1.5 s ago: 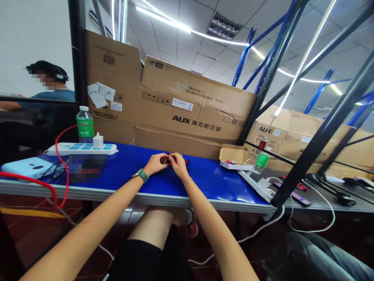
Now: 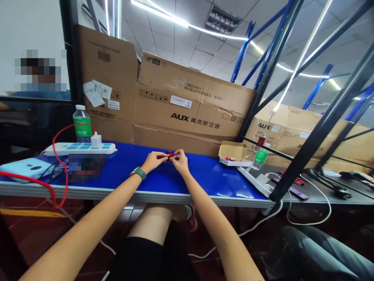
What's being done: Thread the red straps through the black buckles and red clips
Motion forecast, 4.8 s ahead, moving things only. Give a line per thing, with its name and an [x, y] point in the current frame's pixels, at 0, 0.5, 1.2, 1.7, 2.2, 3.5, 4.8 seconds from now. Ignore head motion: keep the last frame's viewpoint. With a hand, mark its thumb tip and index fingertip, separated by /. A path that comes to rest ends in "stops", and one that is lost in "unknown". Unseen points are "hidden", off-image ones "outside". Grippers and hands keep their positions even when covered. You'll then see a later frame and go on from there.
red strap: [167, 156] [167, 156] [168, 158] [168, 158] [164, 156] [165, 164] [142, 163]
bunch of red clips and black buckles: [183, 158] [183, 158] [183, 158] [183, 158] [183, 158] [183, 158] [175, 155]
left hand: [169, 159]/[169, 157] [169, 161]/[169, 159] [169, 164]/[169, 159] [168, 158]/[167, 156] [163, 155]/[163, 153] [166, 167]/[168, 163] [168, 163]/[168, 162]
right hand: [172, 158]/[176, 154] [171, 161]/[172, 156] [171, 163]/[170, 157] [166, 162]/[168, 154] [166, 159]/[169, 154] [168, 167]/[167, 165] [176, 154]/[179, 153]

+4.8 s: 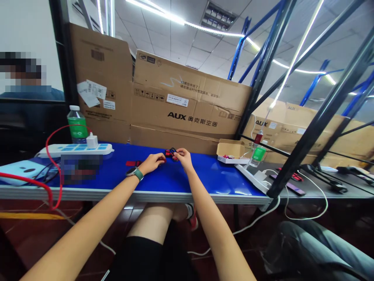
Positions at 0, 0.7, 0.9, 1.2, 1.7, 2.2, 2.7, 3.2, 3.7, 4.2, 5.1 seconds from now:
red strap: [139, 163] [139, 164] [139, 164] [139, 165] [165, 163] [165, 163] [165, 156] stops
left hand: [165, 162]/[166, 162] [165, 161]/[166, 161] [165, 160]/[165, 162] [165, 161]/[164, 157] [166, 166]/[166, 158] [164, 164]/[164, 162] [165, 156]/[165, 155] [164, 153]/[163, 156] [165, 156]/[166, 155] [164, 155]/[165, 155] [167, 161]/[166, 159]
right hand: [173, 153]/[177, 152] [167, 159]/[168, 163] [166, 159]/[167, 163] [167, 159]/[167, 159] [175, 159]/[174, 157] [177, 156]/[177, 153] [168, 157]/[168, 153] [168, 157]/[166, 155] [168, 157]/[165, 158] [168, 157]/[168, 159] [166, 158]/[167, 153]

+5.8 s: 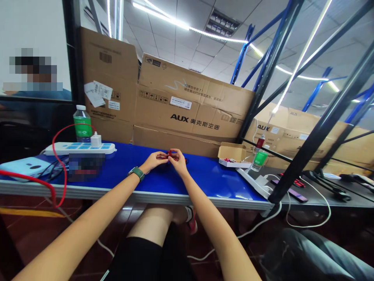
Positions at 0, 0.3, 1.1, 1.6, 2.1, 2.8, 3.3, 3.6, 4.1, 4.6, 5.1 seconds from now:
red strap: [167, 156] [166, 155] [167, 155] [167, 156] [167, 159] [167, 161] [169, 158] [168, 159] [157, 160] stops
left hand: [169, 161]/[167, 157] [167, 157]/[166, 154] [168, 157]/[168, 155] [169, 158]/[168, 157] [168, 159]/[168, 159] [167, 162]/[168, 162] [167, 160]/[166, 160] [168, 165]/[167, 159] [151, 160]/[153, 156] [154, 161]/[154, 161] [155, 160]/[156, 159]
right hand: [169, 157]/[171, 151] [169, 157]/[169, 152] [169, 157]/[169, 157] [169, 158]/[173, 156] [171, 156]/[174, 157] [169, 159]/[171, 159] [172, 157]/[173, 157] [171, 158]/[174, 158] [164, 165]/[165, 161] [180, 163]/[181, 159] [183, 162]/[179, 156]

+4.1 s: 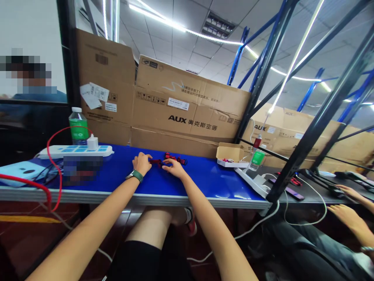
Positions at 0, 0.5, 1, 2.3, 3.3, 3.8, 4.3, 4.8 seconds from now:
bunch of red clips and black buckles: [175, 158] [172, 157] [172, 158] [169, 156] [166, 161] [170, 161] stops
left hand: [149, 162]/[152, 158] [152, 162]/[152, 162] [153, 161]/[155, 160] [160, 164]/[159, 159] [157, 164]/[160, 160] [163, 167]/[167, 162] [161, 161]/[163, 156] [158, 165]/[156, 160]
right hand: [163, 166]/[163, 162] [179, 164]/[179, 160] [182, 163]/[178, 157] [170, 164]/[172, 161] [173, 155]/[171, 154] [174, 162]/[175, 156] [184, 159]/[186, 153] unknown

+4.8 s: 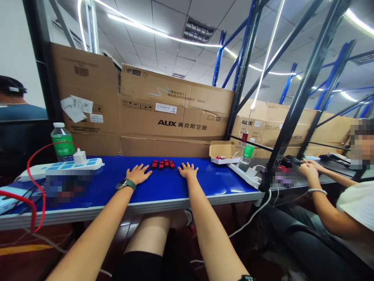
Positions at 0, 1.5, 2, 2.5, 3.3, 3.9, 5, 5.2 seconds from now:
red strap: [155, 164] [154, 168] [155, 168] [159, 166] [161, 162] [160, 163] [167, 182] [157, 168]
bunch of red clips and black buckles: [167, 164] [163, 166] [161, 167] [163, 166] [164, 166] [164, 167] [159, 167] [164, 163]
left hand: [152, 171]/[149, 166] [152, 170]/[153, 169] [157, 172]/[159, 166] [158, 170]/[158, 167] [159, 167]/[158, 162] [159, 168]/[157, 163] [155, 168]/[157, 168] [156, 168]/[154, 169]

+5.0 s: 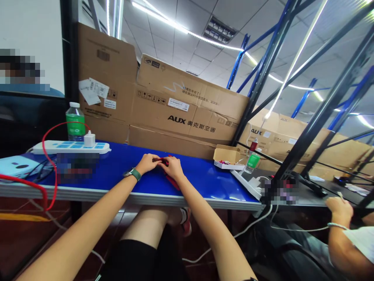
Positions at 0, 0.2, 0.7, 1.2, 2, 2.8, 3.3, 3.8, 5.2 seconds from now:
red strap: [170, 178] [163, 163] [159, 158] [141, 154] [149, 175] [158, 167] [164, 163] stops
left hand: [161, 162]/[162, 162] [162, 162]/[160, 163] [154, 153]/[152, 155] [127, 149]/[126, 146] [152, 164]/[152, 162] [166, 164]/[170, 153] [164, 165]/[166, 161] [164, 166]/[164, 162] [163, 162]/[161, 161]
right hand: [158, 164]/[161, 160] [160, 166]/[162, 163] [160, 165]/[163, 161] [178, 159]/[178, 156] [175, 165]/[178, 161] [174, 159]/[173, 157] [170, 161]/[168, 163] unknown

